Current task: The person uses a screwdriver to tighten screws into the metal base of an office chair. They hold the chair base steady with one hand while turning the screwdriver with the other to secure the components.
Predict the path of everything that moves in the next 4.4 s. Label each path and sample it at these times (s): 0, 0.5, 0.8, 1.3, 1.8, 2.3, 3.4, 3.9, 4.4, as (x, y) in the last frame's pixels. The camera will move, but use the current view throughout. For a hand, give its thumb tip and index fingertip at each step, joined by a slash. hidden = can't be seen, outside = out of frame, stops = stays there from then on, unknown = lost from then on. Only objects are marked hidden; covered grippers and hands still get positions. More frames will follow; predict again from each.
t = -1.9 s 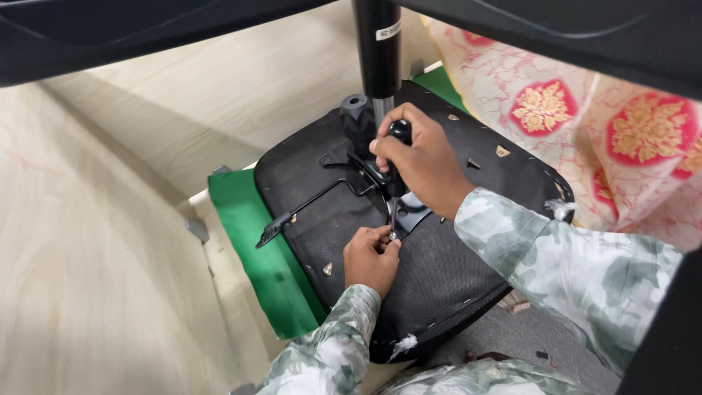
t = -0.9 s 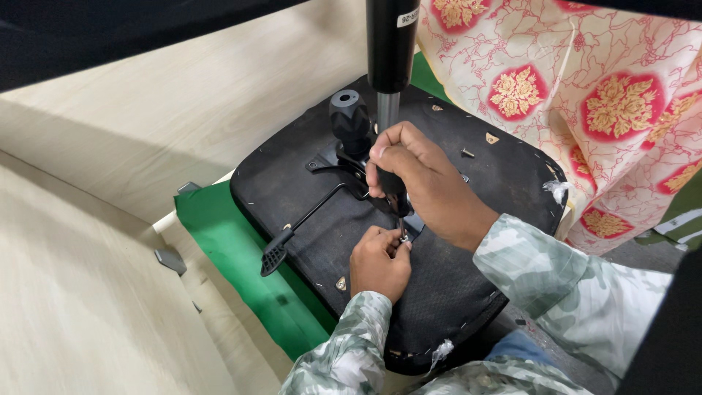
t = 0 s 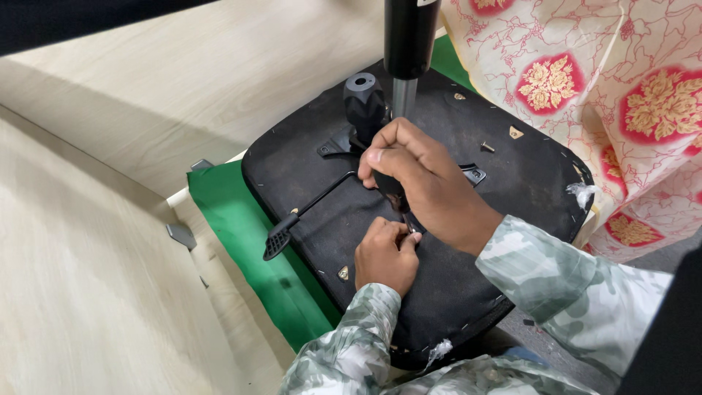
black-handled screwdriver: (397, 196) (393, 195) (392, 190) (395, 188) (389, 195) (379, 197) (429, 161) (416, 173) (407, 195)
right hand: (377, 152)/(372, 165) (380, 145)/(364, 171) (381, 132)/(360, 162) (376, 146)/(367, 159) (374, 162)/(359, 176) (362, 173)/(347, 188) (417, 107)/(400, 129) (410, 120)/(394, 153) (383, 158)/(375, 180)

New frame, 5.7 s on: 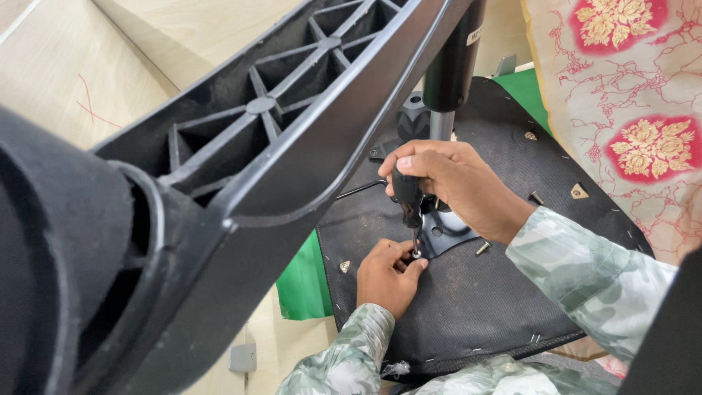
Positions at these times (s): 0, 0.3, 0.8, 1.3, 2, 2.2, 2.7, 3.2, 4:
black-handled screwdriver: (410, 207) (407, 208) (408, 208) (408, 215) (416, 203) (410, 207) (406, 211) (436, 188) (494, 192)
left hand: (422, 264)/(417, 246) (422, 259)/(414, 252) (420, 258)/(417, 249) (418, 260)/(417, 246) (417, 258)/(415, 248) (421, 255)/(408, 256) (418, 256)/(413, 248) (426, 257)/(412, 244) (415, 250)/(418, 243)
right hand: (408, 162)/(387, 177) (402, 152)/(380, 176) (404, 146)/(383, 177) (394, 175)/(385, 179) (424, 143)/(397, 171) (411, 144)/(384, 178) (398, 169)/(385, 189) (455, 121)/(421, 158) (466, 245)/(462, 230)

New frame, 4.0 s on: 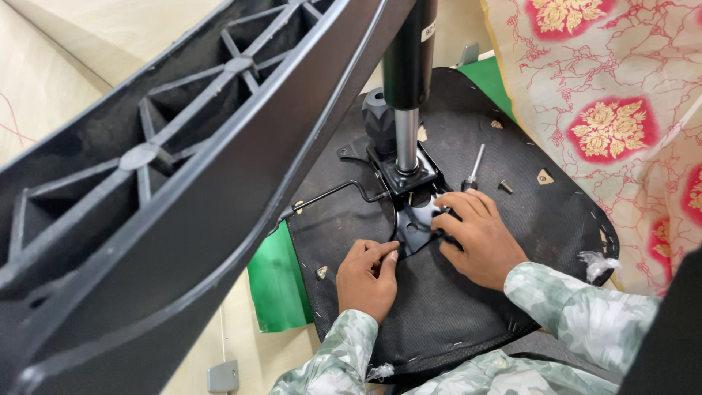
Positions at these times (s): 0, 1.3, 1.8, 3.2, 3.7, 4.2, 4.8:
left hand: (394, 254)/(396, 246) (398, 250)/(389, 254) (397, 250)/(388, 255) (393, 254)/(390, 255) (391, 254)/(394, 246) (398, 251)/(390, 260) (397, 253)/(392, 253)

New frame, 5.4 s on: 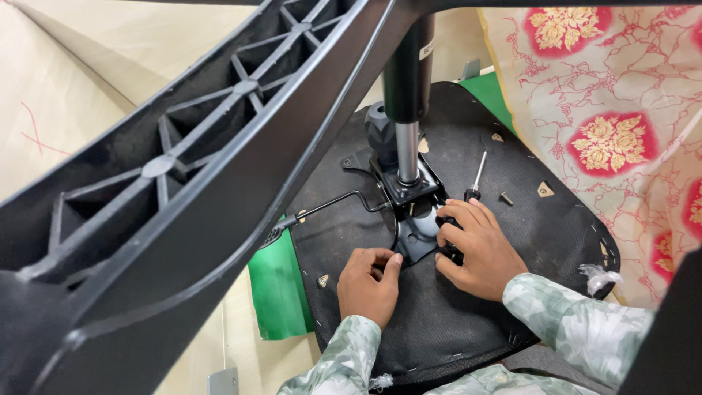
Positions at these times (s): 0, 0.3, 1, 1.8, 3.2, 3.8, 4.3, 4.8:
black-handled screwdriver: (471, 199) (471, 199) (472, 200) (470, 198) (462, 193) (457, 192) (456, 198) (457, 200)
right hand: (438, 258)/(444, 244) (439, 256)/(445, 243) (439, 257)/(445, 242) (438, 258)/(442, 241) (467, 244)/(448, 206) (456, 244)/(450, 205) (453, 247)/(457, 198) (455, 245)/(460, 195)

